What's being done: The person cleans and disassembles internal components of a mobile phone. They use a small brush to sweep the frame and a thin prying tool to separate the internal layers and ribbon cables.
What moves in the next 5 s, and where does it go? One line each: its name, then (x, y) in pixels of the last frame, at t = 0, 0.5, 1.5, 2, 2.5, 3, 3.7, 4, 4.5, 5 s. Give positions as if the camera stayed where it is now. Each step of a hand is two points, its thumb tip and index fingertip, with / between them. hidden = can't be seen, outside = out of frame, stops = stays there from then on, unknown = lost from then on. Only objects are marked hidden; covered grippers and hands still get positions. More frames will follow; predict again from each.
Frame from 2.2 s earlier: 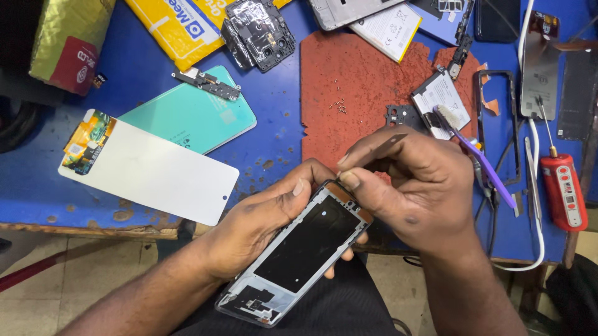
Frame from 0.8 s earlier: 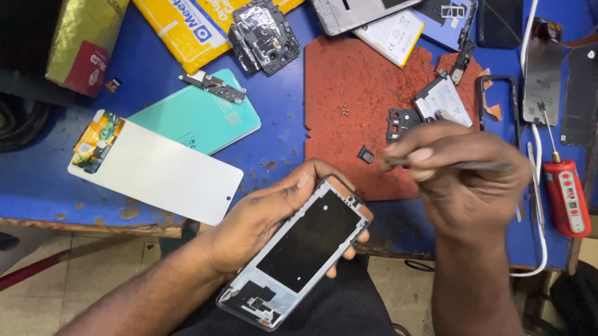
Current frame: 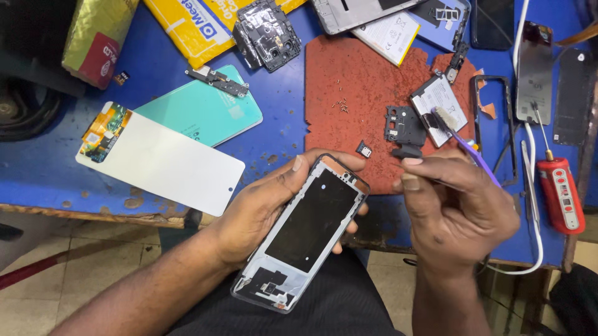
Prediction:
phone chassis with circuit board: (301, 234) (301, 232) (303, 237) (298, 218) (266, 163) (262, 126) (291, 161) (278, 156) (287, 162) (274, 169)
thin metal prying blade: (430, 177) (422, 184) (352, 174) (433, 148) (410, 174) (412, 171) (360, 182) (357, 182) (358, 183) (362, 179)
left hand: (298, 153)/(359, 164) (296, 150)/(363, 163) (308, 166)/(357, 169) (271, 138)/(341, 138) (200, 83)/(282, 62) (235, 164)/(236, 61) (291, 211)/(248, 109) (279, 206)/(226, 109) (311, 212)/(265, 101) (321, 203)/(285, 129)
right hand: (407, 166)/(417, 161) (420, 199)/(412, 153) (339, 168)/(355, 166) (424, 154)/(435, 132) (411, 179)/(416, 166) (416, 183)/(417, 164) (360, 181)/(360, 170) (356, 181)/(355, 170) (356, 180)/(354, 171) (364, 179)/(364, 169)

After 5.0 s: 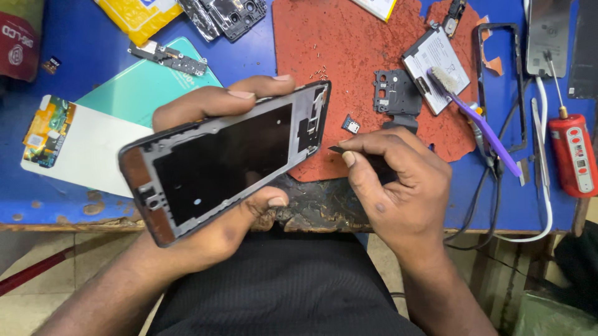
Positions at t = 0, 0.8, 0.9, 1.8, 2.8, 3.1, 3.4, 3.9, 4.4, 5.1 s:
phone chassis with circuit board: (229, 161) (230, 165) (232, 166) (242, 192) (235, 189) (222, 185) (219, 186) (215, 188) (216, 178) (218, 169)
thin metal prying blade: (349, 155) (337, 153) (337, 153) (327, 153) (336, 146) (332, 149) (321, 158) (317, 160) (306, 157) (319, 142)
left hand: (293, 196)/(237, 107) (288, 197)/(238, 118) (286, 197)/(237, 120) (288, 205)/(254, 158) (290, 206)/(246, 159) (287, 210)/(221, 146) (284, 207)/(217, 144) (280, 206)/(215, 141) (283, 204)/(213, 130) (283, 198)/(221, 112)
right hand: (352, 155)/(351, 143) (343, 152)/(340, 141) (342, 153)/(338, 142) (333, 155)/(328, 143) (345, 146)/(337, 138) (338, 150)/(339, 138) (324, 155)/(328, 148) (322, 156)/(324, 148) (329, 163)/(320, 150) (343, 143)/(344, 135)

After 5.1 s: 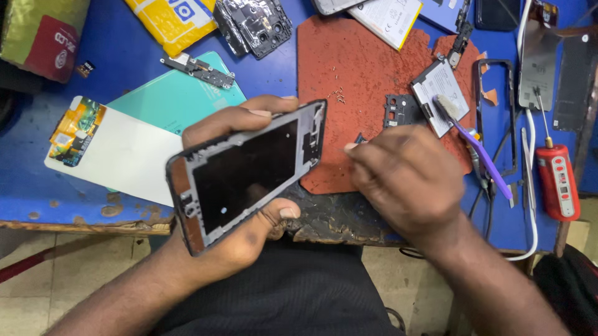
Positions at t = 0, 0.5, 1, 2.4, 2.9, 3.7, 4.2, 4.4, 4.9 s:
phone chassis with circuit board: (249, 173) (281, 163) (275, 127) (315, 159) (307, 170) (298, 168) (299, 175) (300, 183) (292, 191)
thin metal prying blade: (335, 152) (344, 143) (338, 141) (338, 149) (330, 170) (335, 177) (327, 191) (325, 195) (353, 175)
left hand: (306, 203)/(256, 118) (321, 236)/(301, 116) (317, 200)/(285, 90) (350, 233)/(329, 105) (344, 246)/(334, 109) (335, 241)/(320, 120) (336, 245)/(326, 115) (334, 246)/(330, 121) (335, 246)/(321, 125)
right hand: (357, 154)/(360, 147) (350, 144)/(353, 134) (345, 142)/(347, 135) (340, 152)/(346, 142) (335, 175)/(340, 166) (334, 179)/(340, 172) (330, 197)/(334, 184) (329, 202)/(332, 189) (357, 182)/(358, 173)

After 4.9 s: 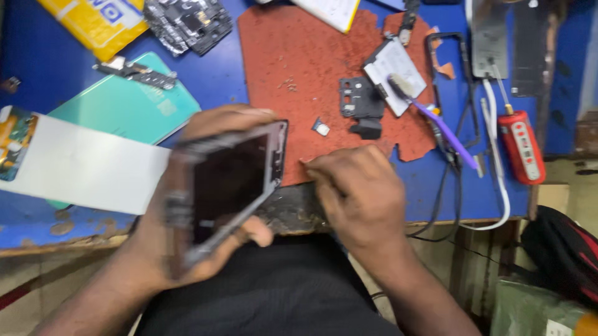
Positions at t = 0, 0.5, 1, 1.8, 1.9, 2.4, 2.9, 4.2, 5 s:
phone chassis with circuit board: (229, 187) (184, 155) (194, 161) (177, 160) (189, 159) (202, 160) (199, 165) (168, 155) (172, 139)
thin metal prying blade: (306, 165) (323, 194) stops
purple toothbrush: (434, 119) (451, 110) (393, 121) (365, 154) (386, 146) (359, 114) (271, 131) (225, 212) (455, 99)
left hand: (284, 238)/(249, 117) (231, 208)/(186, 87) (224, 232)/(195, 97) (204, 237)/(183, 87) (214, 235)/(195, 86) (231, 247)/(220, 97) (254, 244)/(189, 90) (209, 249)/(193, 87) (196, 205)/(199, 84)
right hand: (315, 173)/(314, 163) (452, 121)/(456, 105) (394, 118)/(406, 114) (371, 154)/(383, 161) (381, 154)/(393, 153) (382, 123)/(379, 112) (302, 157)/(296, 139) (263, 209)/(245, 193) (462, 111)/(472, 99)

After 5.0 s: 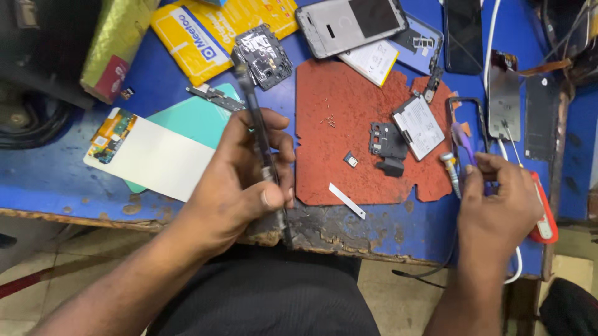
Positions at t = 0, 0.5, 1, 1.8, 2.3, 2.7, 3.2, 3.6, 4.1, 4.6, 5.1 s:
phone chassis with circuit board: (263, 154) (327, 159) (344, 154) (336, 140) (320, 126) (317, 127) (313, 121) (256, 159) (313, 165) (330, 244) (284, 218)
purple toothbrush: (469, 159) (494, 170) stops
left hand: (281, 195)/(281, 123) (318, 180)/(312, 141) (308, 196)/(322, 171) (304, 207)/(314, 172) (295, 197)/(301, 165) (293, 196)/(302, 166) (315, 206)/(293, 129) (297, 208)/(294, 121) (277, 221)/(298, 128) (317, 228)/(358, 188) (252, 171)/(309, 137)
right hand: (476, 170)/(484, 161) (348, 203)/(350, 159) (363, 193)/(366, 155) (352, 208)/(354, 169) (368, 204)/(356, 174) (358, 214)/(352, 178) (349, 217)/(362, 187) (324, 227)/(360, 217) (371, 212)/(389, 207) (358, 226)/(376, 191) (352, 201)/(357, 193)

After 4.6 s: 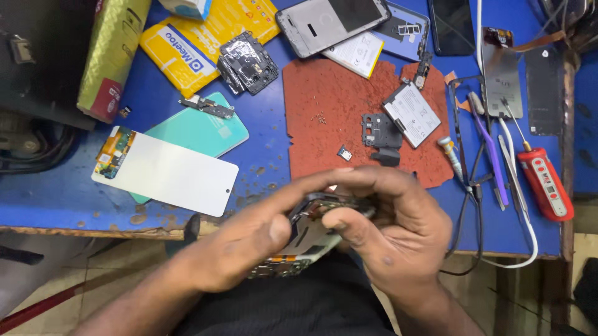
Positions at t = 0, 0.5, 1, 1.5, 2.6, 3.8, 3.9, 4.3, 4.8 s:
phone chassis with circuit board: (304, 235) (256, 213) (275, 224) (277, 230) (281, 252) (287, 164) (276, 165) (312, 160) (317, 150)
thin metal prying blade: (334, 189) (327, 180) (362, 176) (304, 171) (326, 196) hidden hidden hidden hidden
white display panel with orange flex cable: (164, 171) (164, 171) (164, 171) (164, 171) (164, 171) (164, 171) (164, 171) (164, 171) (141, 191)
teal phone back cover: (194, 131) (194, 131) (194, 131) (194, 131) (194, 131) (194, 131) (194, 131) (194, 131) (163, 146)
left hand: (274, 222)/(332, 173) (209, 167)/(278, 124) (250, 174)/(315, 159) (266, 179)/(322, 172) (286, 212)/(328, 221) (269, 189)/(264, 97) (272, 171)/(242, 84) (252, 198)/(213, 118) (167, 207)/(165, 169)
right hand: (334, 213)/(351, 174) (335, 186)/(338, 178) (363, 179)/(375, 175) (321, 176)/(317, 160) (343, 196)/(333, 192) (322, 196)/(329, 175) (300, 237)/(317, 184) (340, 208)/(344, 162) (323, 196)/(340, 154)

